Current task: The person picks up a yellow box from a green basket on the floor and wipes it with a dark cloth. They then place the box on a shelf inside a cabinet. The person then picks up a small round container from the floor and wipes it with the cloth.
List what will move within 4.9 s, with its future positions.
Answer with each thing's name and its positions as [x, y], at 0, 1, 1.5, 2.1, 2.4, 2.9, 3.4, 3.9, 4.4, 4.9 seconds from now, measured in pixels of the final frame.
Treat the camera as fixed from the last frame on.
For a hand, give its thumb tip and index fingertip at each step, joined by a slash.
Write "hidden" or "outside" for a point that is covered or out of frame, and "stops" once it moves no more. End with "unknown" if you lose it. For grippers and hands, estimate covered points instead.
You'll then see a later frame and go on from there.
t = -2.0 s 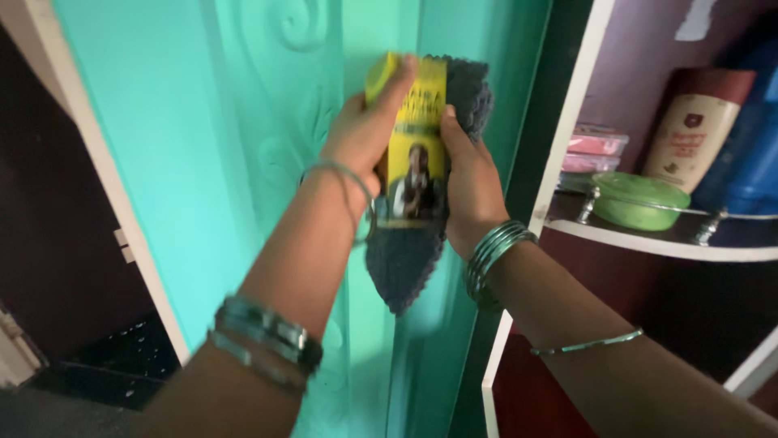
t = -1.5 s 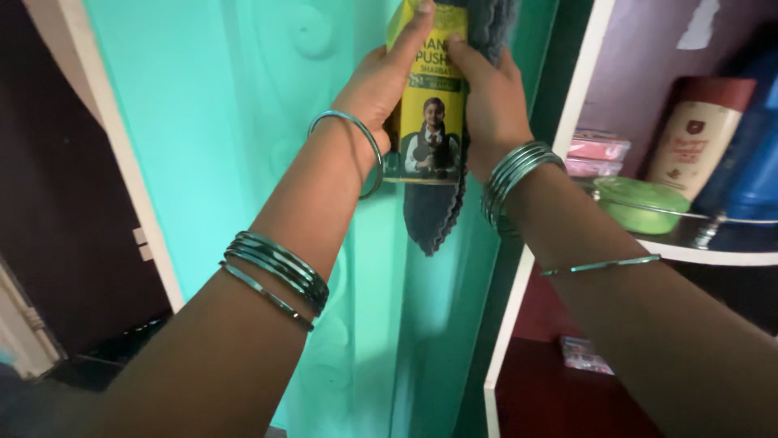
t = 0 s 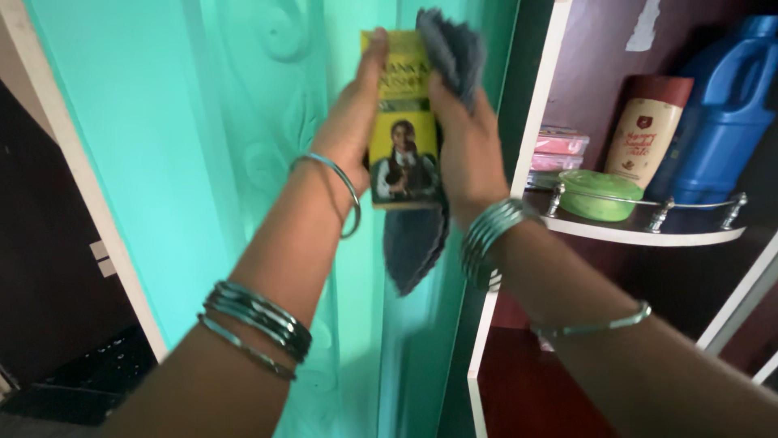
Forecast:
yellow carton box: [402, 119] [394, 141] [385, 133] [414, 144] [417, 145] [414, 170] [411, 153] [352, 92] [401, 107] [350, 80]
dark grey cloth: [435, 183] [435, 146] [408, 133] [453, 140] [468, 132] [464, 169] [448, 173] [411, 196] [444, 164] [410, 199]
left hand: [379, 33]/[425, 64] [353, 63]/[400, 74] [355, 52]/[399, 66] [423, 62]/[452, 88] [432, 66]/[428, 80] [443, 101]/[427, 106] [409, 63]/[440, 85] outside/[374, 21] [386, 1]/[442, 40] outside/[367, 11]
right hand: [439, 88]/[428, 83] [428, 123]/[412, 55] [407, 125]/[429, 59] [436, 41]/[441, 49] [496, 11]/[443, 27] [473, 56]/[438, 76] [494, 46]/[438, 51] [395, 91]/[394, 58] [447, 16]/[426, 10] [400, 104]/[400, 76]

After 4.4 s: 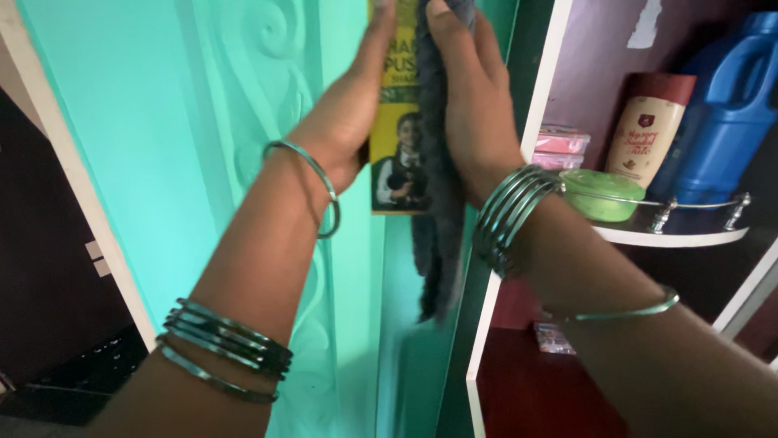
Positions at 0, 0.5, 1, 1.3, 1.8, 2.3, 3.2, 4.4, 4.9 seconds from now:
yellow carton box: [397, 107] [346, 79] [402, 99] [438, 120] [422, 120] [360, 83] [421, 124] [429, 148] [437, 154]
dark grey cloth: [440, 164] [405, 201] [422, 235] [416, 248] [458, 151] [412, 192] [452, 224] [476, 160] [486, 190]
left hand: outside/[439, 39] outside/[363, 9] outside/[426, 49] [438, 52]/[400, 67] [420, 48]/[435, 57] [329, 27]/[381, 37] [394, 56]/[442, 84] [430, 47]/[431, 70] [459, 70]/[435, 82]
right hand: [443, 14]/[423, 8] [395, 103]/[396, 75] [478, 91]/[405, 104] [480, 125]/[429, 125] [503, 21]/[462, 31] [415, 92]/[417, 66] [483, 96]/[433, 98] [443, 14]/[424, 15] [447, 39]/[432, 70]

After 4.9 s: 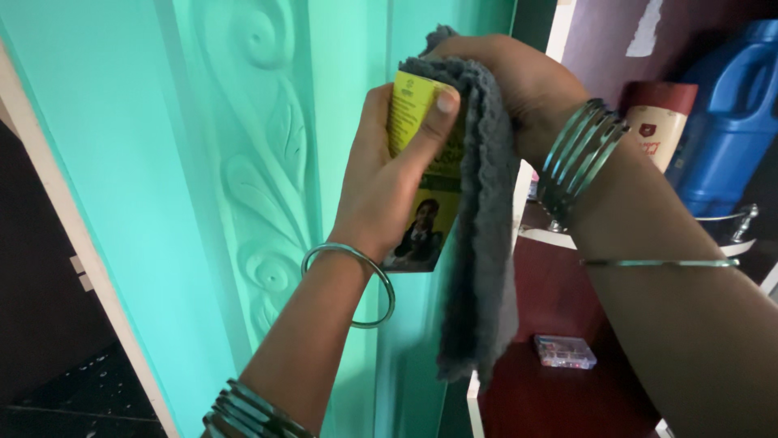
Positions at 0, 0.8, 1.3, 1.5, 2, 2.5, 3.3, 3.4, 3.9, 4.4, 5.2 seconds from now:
yellow carton box: [432, 173] [385, 145] [317, 145] [358, 142] [393, 172] [351, 129] [357, 121] [372, 128] [384, 149] [401, 165] [406, 177]
dark grey cloth: [481, 207] [436, 251] [394, 243] [405, 210] [432, 212] [403, 258] [398, 282] [401, 287] [411, 296] [421, 304] [438, 282]
left hand: [453, 91]/[428, 99] [314, 65]/[393, 67] [244, 79]/[314, 68] [318, 62]/[381, 69] [375, 82]/[429, 98] [256, 67]/[319, 51] [297, 85]/[296, 71] [314, 91]/[321, 80] [332, 109]/[337, 101] [336, 112]/[373, 109] [383, 115]/[344, 128]
right hand: [441, 56]/[425, 85] [437, 81]/[401, 102] [350, 147]/[351, 126] [382, 89]/[374, 67] [413, 101]/[424, 70] [438, 132]/[381, 144] [441, 165]/[392, 176] [448, 176]/[399, 181] [437, 187]/[400, 189] [436, 198]/[416, 197] [447, 173]/[410, 185]

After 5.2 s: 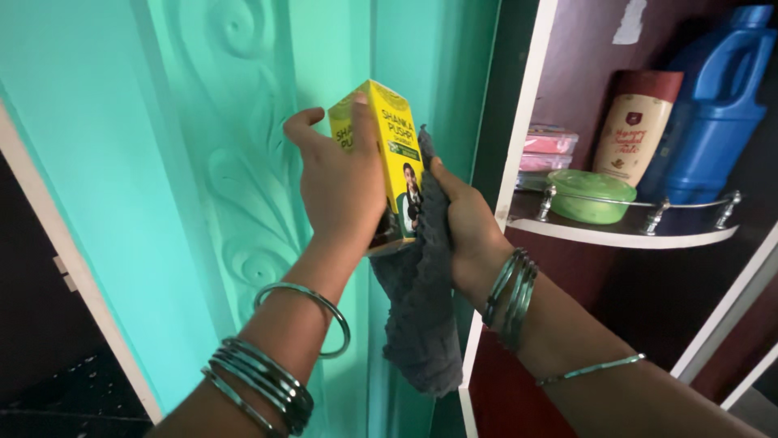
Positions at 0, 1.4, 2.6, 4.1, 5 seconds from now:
yellow carton box: [387, 168] [399, 208] [324, 137] [383, 220] [363, 229]
dark grey cloth: [423, 274] [440, 213] [369, 304] [427, 186] [409, 221]
left hand: [360, 104]/[321, 119] [430, 155]/[378, 130] [310, 95]/[238, 90] [392, 174]/[360, 131] [372, 191]/[349, 156]
right hand: [430, 163]/[392, 176] [427, 90]/[400, 119] [377, 190]/[344, 188] [367, 115]/[359, 126] [331, 118]/[341, 128]

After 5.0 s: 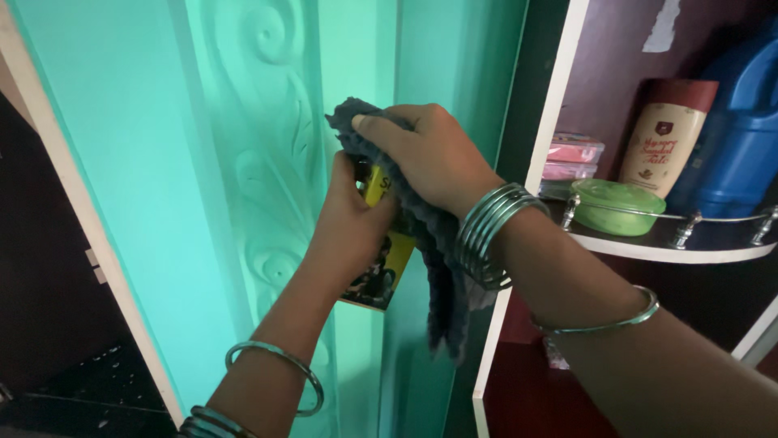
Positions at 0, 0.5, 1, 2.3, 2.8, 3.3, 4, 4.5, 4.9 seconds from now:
yellow carton box: [384, 231] [380, 218] [319, 178] [416, 154] [422, 181] [446, 187] [438, 202] [454, 194] [372, 128]
dark grey cloth: [432, 225] [400, 178] [371, 217] [412, 307] [466, 254] [485, 245] [504, 170] [522, 136] [427, 209]
left hand: [395, 193]/[373, 159] [368, 155]/[373, 156] [261, 125]/[332, 123] [400, 112]/[390, 88] [430, 133]/[429, 162] [464, 152]/[464, 157] [479, 199]/[448, 151] [481, 175]/[470, 142] [380, 82]/[390, 93]
right hand: [359, 120]/[367, 131] [395, 144]/[406, 102] [358, 205]/[367, 158] [488, 185]/[456, 185] [510, 161]/[485, 153] [524, 124]/[474, 127] [477, 69]/[460, 94] [611, 32]/[537, 75] [461, 123]/[433, 116]

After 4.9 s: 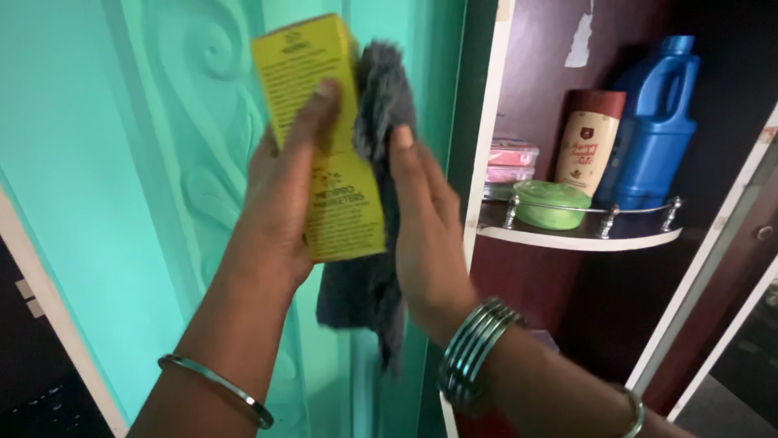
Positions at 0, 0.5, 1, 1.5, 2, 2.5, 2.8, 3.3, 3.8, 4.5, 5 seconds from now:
yellow carton box: [322, 141] [382, 125] [362, 139] [383, 154] [369, 168] [356, 171] [359, 189] [356, 186] [370, 191] [349, 215] [373, 206]
dark grey cloth: [382, 219] [350, 332] [368, 335] [373, 344] [368, 344] [366, 341] [374, 349] [383, 349] [391, 329] [371, 344] [382, 328]
left hand: [326, 97]/[339, 105] [426, 148]/[326, 17] [399, 136]/[293, 49] [437, 172]/[337, 58] [397, 155]/[323, 78] [385, 150]/[319, 92] [386, 161]/[336, 112] [380, 152]/[320, 106] [405, 176]/[374, 188] [331, 178]/[363, 180] [397, 191]/[309, 167]
right hand: [408, 135]/[383, 128] [387, 201]/[351, 211] [392, 202]/[362, 213] [387, 217]/[359, 226] [390, 226]/[359, 231] [384, 223]/[354, 229] [386, 240]/[357, 243] [389, 237]/[360, 245] [434, 207]/[400, 206] [400, 216]/[367, 221] [429, 231]/[397, 219]

